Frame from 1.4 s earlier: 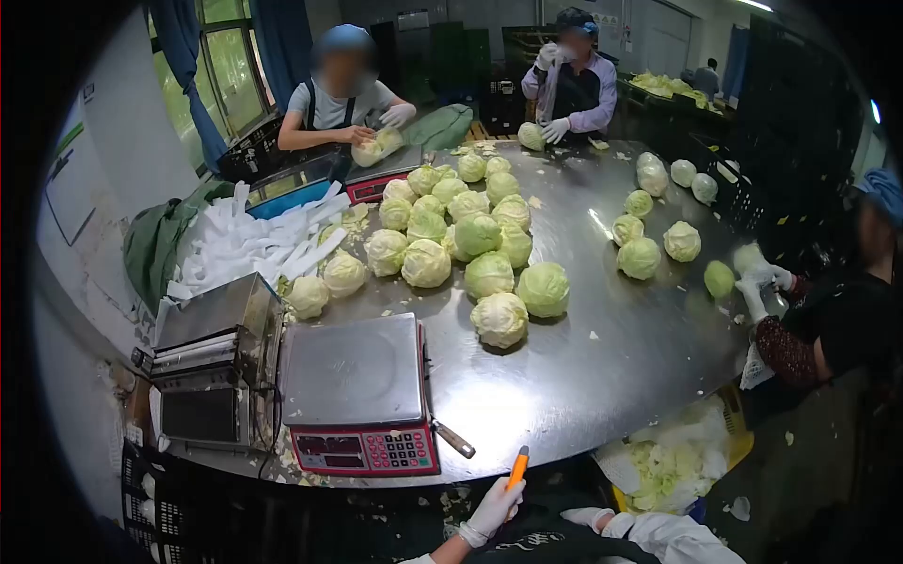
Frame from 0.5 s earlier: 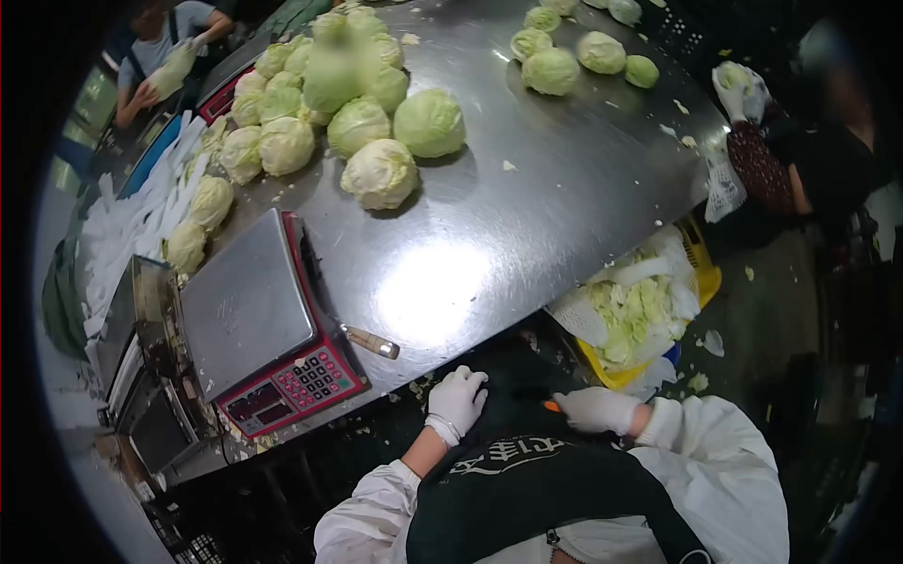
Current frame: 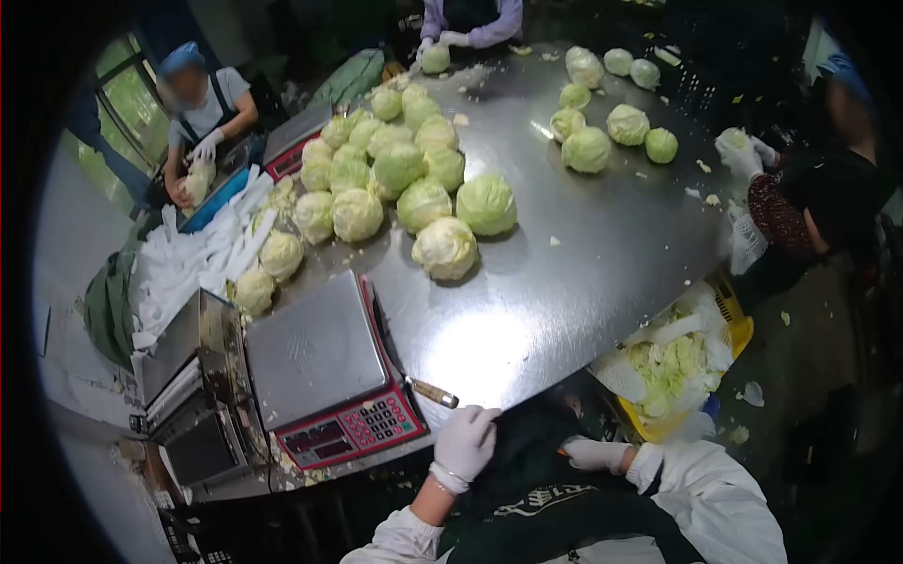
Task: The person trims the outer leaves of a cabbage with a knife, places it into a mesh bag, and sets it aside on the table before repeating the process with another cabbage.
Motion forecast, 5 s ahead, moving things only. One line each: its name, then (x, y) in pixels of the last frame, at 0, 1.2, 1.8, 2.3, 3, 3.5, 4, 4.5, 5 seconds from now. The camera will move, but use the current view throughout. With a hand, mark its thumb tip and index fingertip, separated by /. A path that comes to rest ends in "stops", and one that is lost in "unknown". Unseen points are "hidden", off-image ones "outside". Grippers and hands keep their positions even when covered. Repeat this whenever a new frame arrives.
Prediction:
curved knife with wooden handle: (425, 389) (579, 313) (680, 224) (684, 286) (631, 266) (596, 280) (595, 290) (596, 271) (603, 279)
pale green cabbage: (586, 149) (586, 149) (586, 149) (589, 151) (589, 296) (559, 297) (573, 293) (577, 290) (549, 320)
left hand: (494, 426)/(496, 413) (601, 318)/(595, 301) (689, 240)/(684, 218) (615, 141)/(585, 123) (600, 284)/(573, 253) (583, 305)/(553, 252) (607, 292)/(573, 254) (610, 283)/(589, 248) (573, 313)/(540, 290)
right hand: (570, 463)/(562, 454) (598, 396)/(586, 392) (693, 250)/(661, 257) (683, 288)/(672, 292) (635, 276)/(624, 276) (605, 296)/(602, 277) (622, 317)/(611, 294) (619, 296)/(613, 270) (616, 295)/(609, 280)

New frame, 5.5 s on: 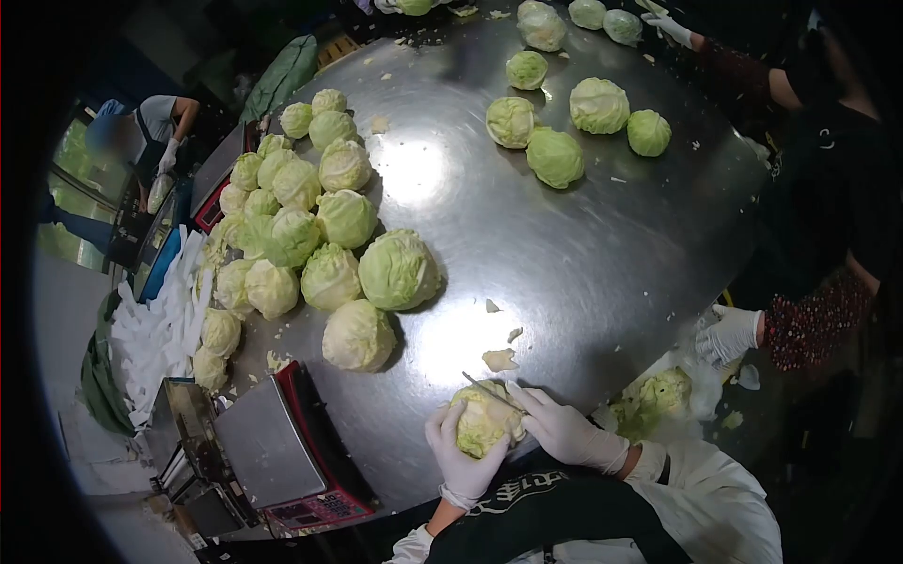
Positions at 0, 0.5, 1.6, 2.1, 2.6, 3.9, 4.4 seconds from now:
curved knife with wooden handle: (501, 398) (520, 362) (535, 434) (548, 406) (531, 419) (560, 352) (535, 403)
pale green cabbage: (485, 420) (482, 423) (516, 447) (522, 451) (541, 450) (485, 452) (526, 444)
left hand: (503, 438)/(463, 404) (500, 447)/(460, 413) (513, 457)/(487, 406) (519, 462)/(495, 410) (541, 462)/(514, 414) (486, 478)/(458, 423) (516, 469)/(492, 411)
right hand: (528, 421)/(515, 383) (534, 385)/(524, 367) (550, 461)/(562, 407) (555, 431)/(551, 408) (552, 436)/(553, 413) (576, 380)/(576, 372) (536, 430)/(536, 406)

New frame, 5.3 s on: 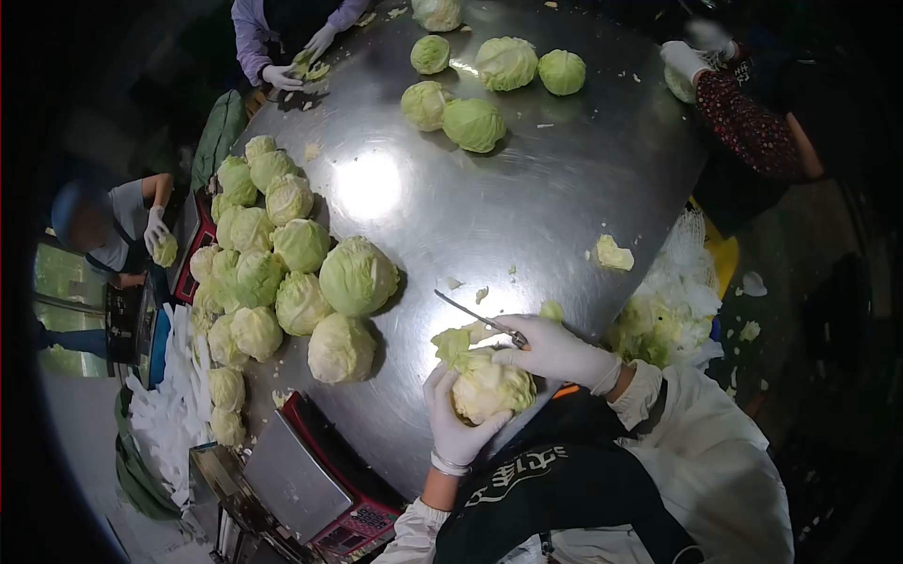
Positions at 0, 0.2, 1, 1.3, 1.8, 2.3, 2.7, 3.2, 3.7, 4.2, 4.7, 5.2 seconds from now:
curved knife with wooden handle: (487, 321) (504, 367) (531, 293) (628, 271) (554, 397) (538, 353) (504, 354) (498, 359) (518, 310) (526, 343) (535, 379) (554, 358)
pale green cabbage: (491, 388) (484, 371) (496, 369) (466, 404) (502, 385) (505, 391) (477, 412) (480, 405) (472, 414) (449, 402) (286, 336) (219, 314)
left hand: (511, 414)/(460, 370) (511, 394)/(451, 361) (521, 393)/(468, 351) (484, 425)/(441, 386) (533, 403)/(489, 359) (532, 415)/(497, 368) (505, 437)/(453, 402) (498, 429)/(451, 392) (480, 437)/(432, 395) (401, 409)/(440, 387) (240, 373)/(254, 342) (190, 304)/(199, 304)
right hand: (494, 360)/(488, 320) (527, 383)/(524, 334) (546, 311)/(542, 309) (633, 293)/(632, 281) (583, 409)/(571, 368) (521, 368)/(524, 335) (495, 382)/(502, 362) (503, 389)/(501, 368) (532, 341)/(533, 328) (608, 342)/(606, 300) (539, 425)/(537, 428) (555, 392)/(550, 392)

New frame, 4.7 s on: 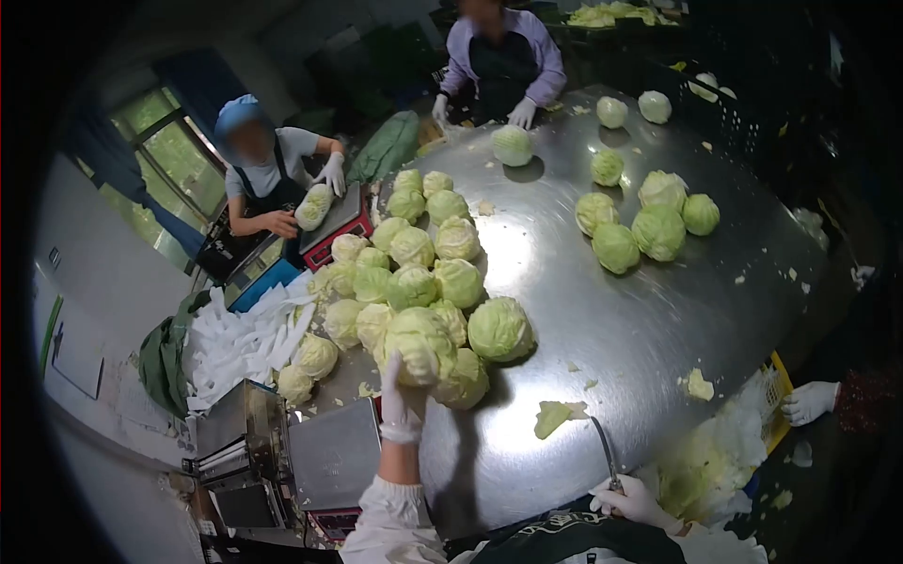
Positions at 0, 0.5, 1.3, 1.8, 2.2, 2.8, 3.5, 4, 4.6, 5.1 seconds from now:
curved knife with wooden handle: (610, 458) (628, 449) (674, 415) (597, 424) (592, 448) (582, 424) (608, 442) (564, 452) (577, 447) (589, 443)
pale green cabbage: (419, 345) (353, 295) (366, 283) stops
green cabbage: (615, 247) (615, 247) (599, 301) (559, 458) (550, 454) (551, 446) (539, 473) (542, 467) (534, 469) (562, 465)
left hand: (391, 353)/(406, 337) (346, 276)/(346, 280) (621, 292)/(606, 277) (561, 443)/(547, 432) (571, 449)/(542, 426) (573, 443)/(546, 424) (560, 488)/(531, 460) (569, 474)/(535, 454) (574, 478)/(560, 442) (575, 457)/(559, 424)
right hand: (597, 494)/(593, 497) (618, 475)/(613, 475) (667, 438)/(665, 429) (611, 454)/(611, 432) (603, 483)/(602, 447) (601, 448)/(597, 422) (617, 466)/(619, 435) (583, 468)/(588, 440) (721, 441)/(723, 430) (600, 463)/(600, 436)

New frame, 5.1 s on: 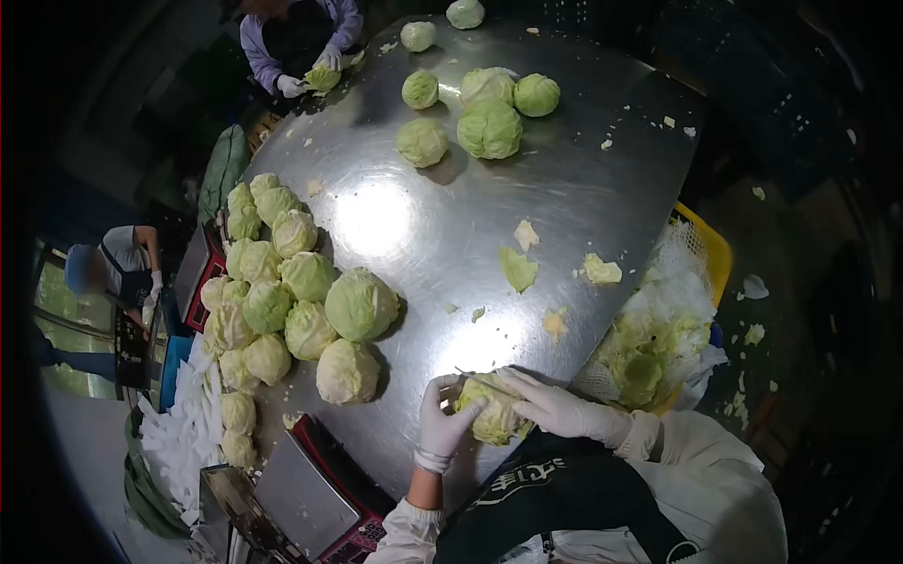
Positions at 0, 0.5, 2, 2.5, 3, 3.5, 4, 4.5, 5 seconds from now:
curved knife with wooden handle: (494, 386) (477, 387) (478, 375) (531, 319) (495, 385) (536, 346) (482, 392) (480, 375) (474, 411)
green cabbage: (492, 410) (481, 398) (491, 414) (492, 423) (495, 429) (510, 430) (488, 401) (491, 403) (478, 405)
bunch of loose cabbage leaves: hidden hidden (509, 369) (524, 323) (519, 307) stops
left hand: (487, 406)/(459, 376) (501, 409)/(459, 386) (476, 428)/(459, 433) (465, 443)/(452, 432) (466, 446)/(457, 418) (460, 437)/(477, 400) (498, 426)/(451, 390) (506, 427)/(454, 397) (492, 422)/(440, 403)
right hand: (516, 404)/(505, 373) (503, 395)/(489, 367) (497, 412)/(491, 389) (536, 352)/(542, 340) (514, 411)/(506, 400) (553, 373)/(545, 360) (492, 422)/(481, 377) (496, 400)/(488, 374) (498, 423)/(483, 383)

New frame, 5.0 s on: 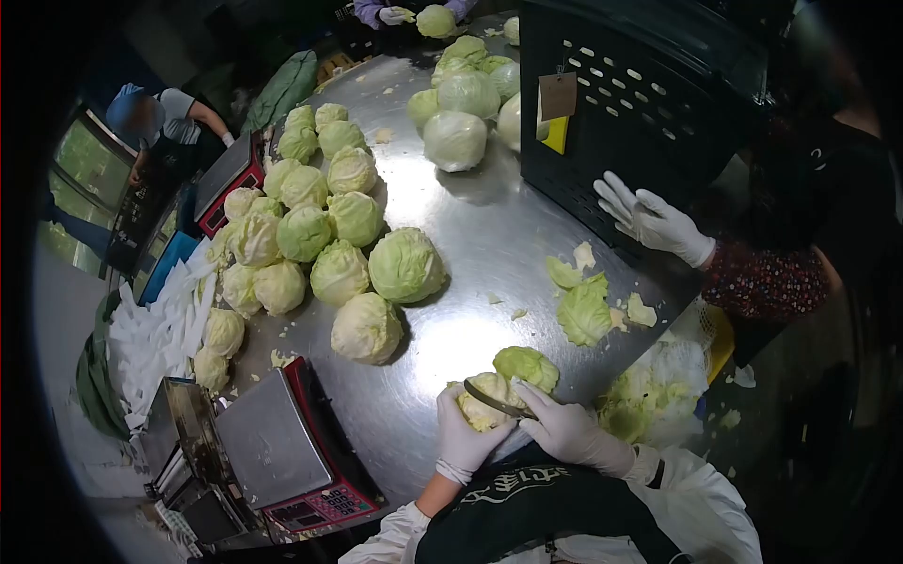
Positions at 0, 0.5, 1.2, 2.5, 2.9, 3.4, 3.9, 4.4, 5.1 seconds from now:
curved knife with wooden handle: (502, 406) (517, 340) (543, 364) (458, 402) (524, 393) (565, 296) (565, 299) (702, 345) (682, 347)
green cabbage: (487, 402) (487, 404) (470, 417) (456, 397) (320, 343) (322, 351) stops
bunch of loose cabbage leaves: (584, 309) (584, 309) (584, 309) (584, 309) (584, 309) (559, 343) (580, 367) (656, 396) hidden
left hand: (512, 422)/(464, 389) (506, 427)/(466, 391) (493, 435)/(443, 402) (434, 408)/(440, 378) (301, 351)/(288, 341) (438, 386)/(384, 347) (581, 402)/(562, 335) (557, 299)/(519, 270) (493, 200)/(447, 152)
right hand: (523, 424)/(520, 382) (530, 355)/(522, 345) (555, 391)/(574, 341) (474, 438)/(473, 392) (510, 429)/(500, 408) (567, 333)/(571, 314) (572, 335)/(573, 314) (690, 365)/(692, 354) (670, 365)/(674, 352)

